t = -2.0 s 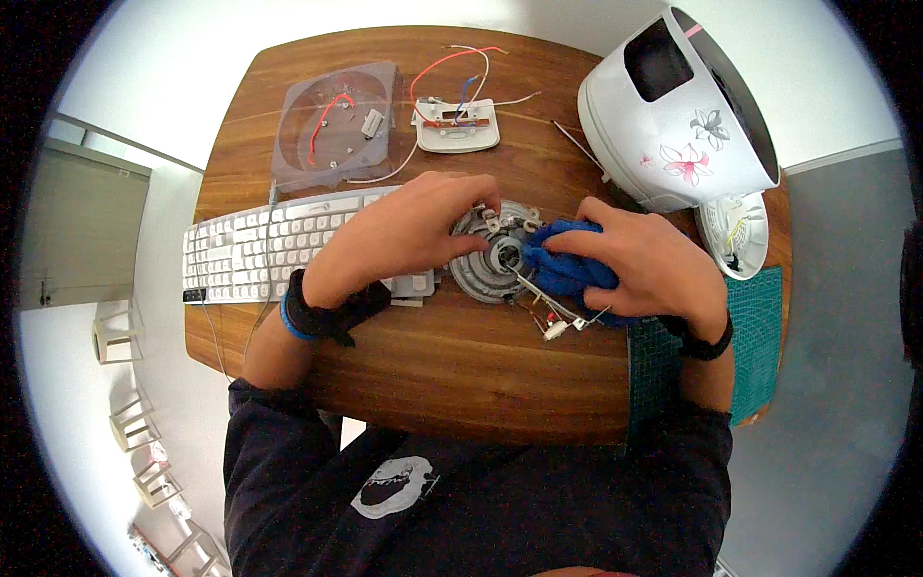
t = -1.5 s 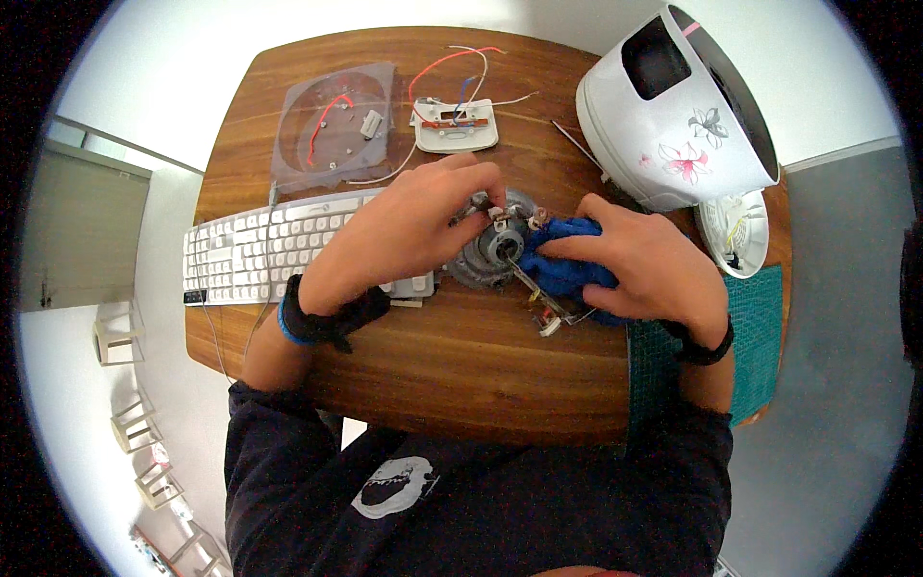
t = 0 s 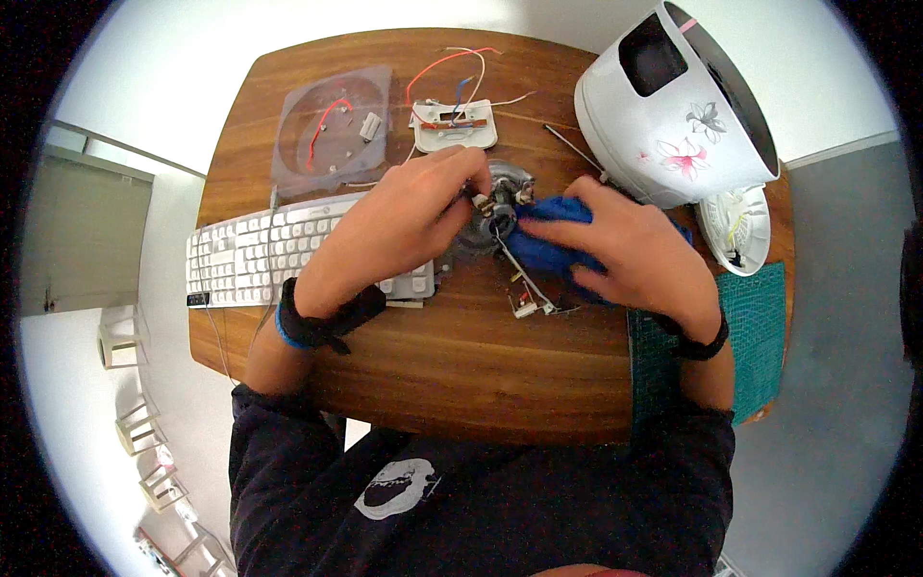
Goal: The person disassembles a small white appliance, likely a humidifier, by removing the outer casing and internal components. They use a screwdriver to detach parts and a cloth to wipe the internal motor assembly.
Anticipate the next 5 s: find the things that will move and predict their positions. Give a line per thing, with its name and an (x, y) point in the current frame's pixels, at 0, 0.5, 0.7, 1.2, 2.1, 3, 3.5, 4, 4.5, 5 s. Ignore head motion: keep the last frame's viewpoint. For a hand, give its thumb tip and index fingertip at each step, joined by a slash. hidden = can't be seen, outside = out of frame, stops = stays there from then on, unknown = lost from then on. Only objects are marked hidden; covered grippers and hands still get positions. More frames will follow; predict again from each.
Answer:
round metal heating plate: (495, 209) (495, 196) (497, 193) (500, 165) (495, 183) stops
blue cloth: (560, 242) (556, 242) (562, 225) (574, 210) (558, 209) (558, 228) (554, 216) (551, 217) (559, 231) (555, 224)
metal lever with switch and red wire: (531, 291) (525, 291) (534, 282) (547, 261) (545, 271) (541, 269) stops
left hand: (463, 204)/(475, 186) (459, 200)/(474, 184) (462, 205)/(476, 186) (466, 205)/(473, 180) (483, 212)/(494, 149) (481, 212)/(501, 161) (471, 208)/(489, 160) stops
right hand: (581, 266)/(527, 226) (577, 267)/(529, 226) (577, 255)/(536, 207) (580, 239)/(549, 177) (563, 237)/(533, 180) (574, 250)/(541, 207) (561, 247)/(531, 199) (558, 245)/(524, 188) (575, 253)/(537, 203) (562, 252)/(538, 203)

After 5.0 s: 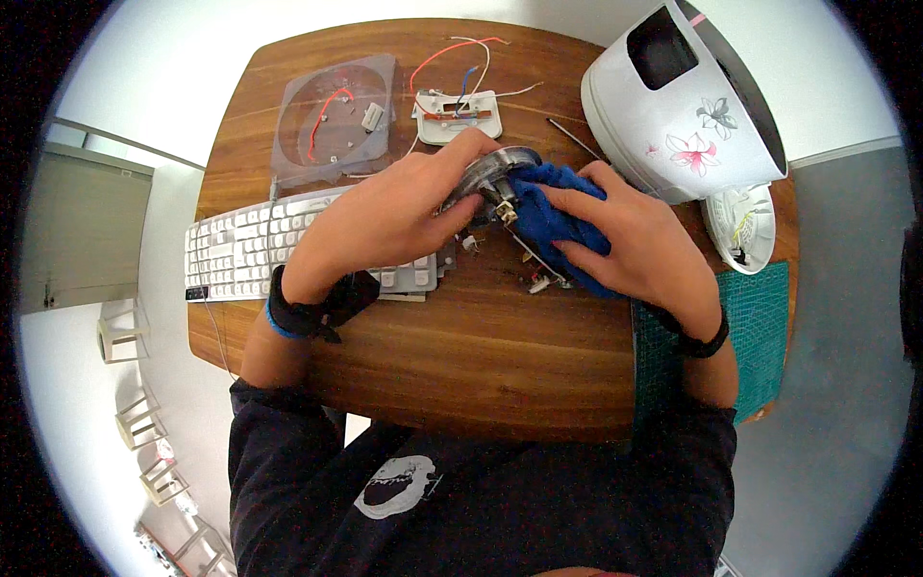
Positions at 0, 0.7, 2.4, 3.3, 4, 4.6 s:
round metal heating plate: (493, 175) (488, 239) (491, 199) (505, 180) (502, 191) (498, 177)
blue cloth: (560, 218) (553, 240) (547, 232) (565, 224) (561, 236) (555, 225)
metal lever with switch and red wire: (541, 268) (541, 290) (537, 285) (532, 272) (528, 276) (524, 268)
left hand: (477, 204)/(496, 152) (474, 271)/(538, 210) (486, 208)/(504, 169) (491, 197)/(519, 160) (496, 208)/(524, 170) (486, 198)/(486, 164)
right hand: (566, 246)/(543, 196) (574, 268)/(539, 225) (568, 262)/(521, 212) (584, 247)/(539, 194) (577, 260)/(542, 213) (569, 249)/(531, 200)

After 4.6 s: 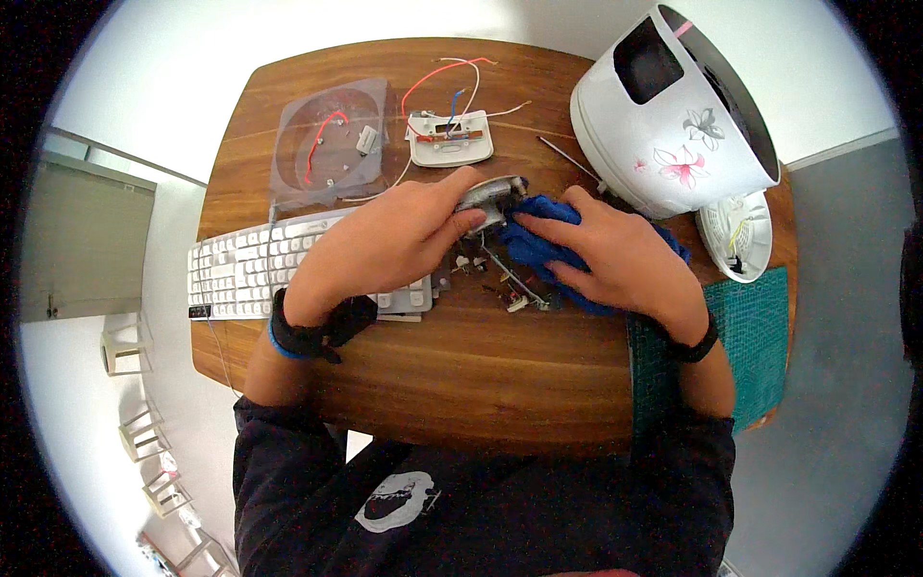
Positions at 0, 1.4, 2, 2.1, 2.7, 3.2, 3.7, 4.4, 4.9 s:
round metal heating plate: (490, 198) (494, 190) (497, 197) (496, 200) (492, 196) (483, 188) (473, 204) (485, 233) (486, 235)
blue cloth: (548, 244) (556, 244) (549, 249) (548, 252) (550, 243) (577, 225) stops
metal lever with switch and red wire: (518, 287) (528, 281) (528, 288) (526, 289) (525, 289) (515, 277) (519, 288) (518, 316) (526, 313)
left hand: (478, 220)/(479, 185) (462, 205)/(469, 172) (469, 213)/(474, 184) (468, 213)/(473, 184) (460, 212)/(466, 180) (449, 201)/(463, 152) (451, 192)/(474, 142) (482, 269)/(501, 218) (488, 266)/(506, 216)
right hand: (563, 267)/(525, 219) (568, 265)/(539, 220) (563, 271)/(529, 229) (566, 274)/(532, 234) (558, 268)/(525, 224) (551, 293)/(525, 253) (562, 303)/(529, 289) (555, 275)/(549, 252) (567, 320)/(555, 304)

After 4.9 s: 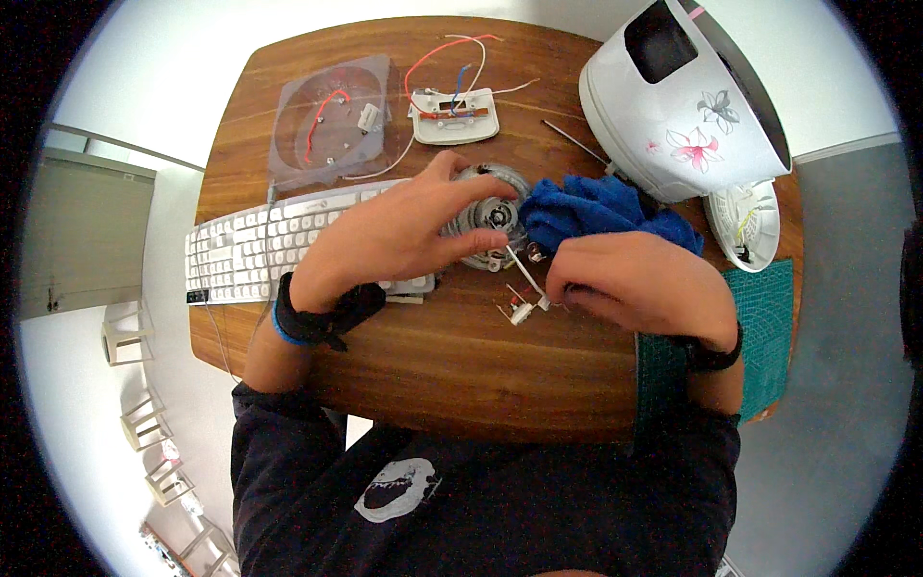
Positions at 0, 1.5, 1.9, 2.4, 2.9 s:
blue cloth: (594, 216) (594, 216) (594, 216) (573, 232) (556, 279)
metal lever with switch and red wire: (531, 296) (538, 233) (536, 192) (514, 138) (479, 131)
left hand: (492, 246)/(511, 195) (503, 256)/(510, 209) (495, 225)/(499, 210) (492, 177)/(494, 178) (482, 167)/(464, 169)
right hand: (572, 303)/(561, 287) (575, 228)/(551, 198) (583, 212)/(576, 164) (600, 258)/(584, 202) (589, 305)/(554, 263)

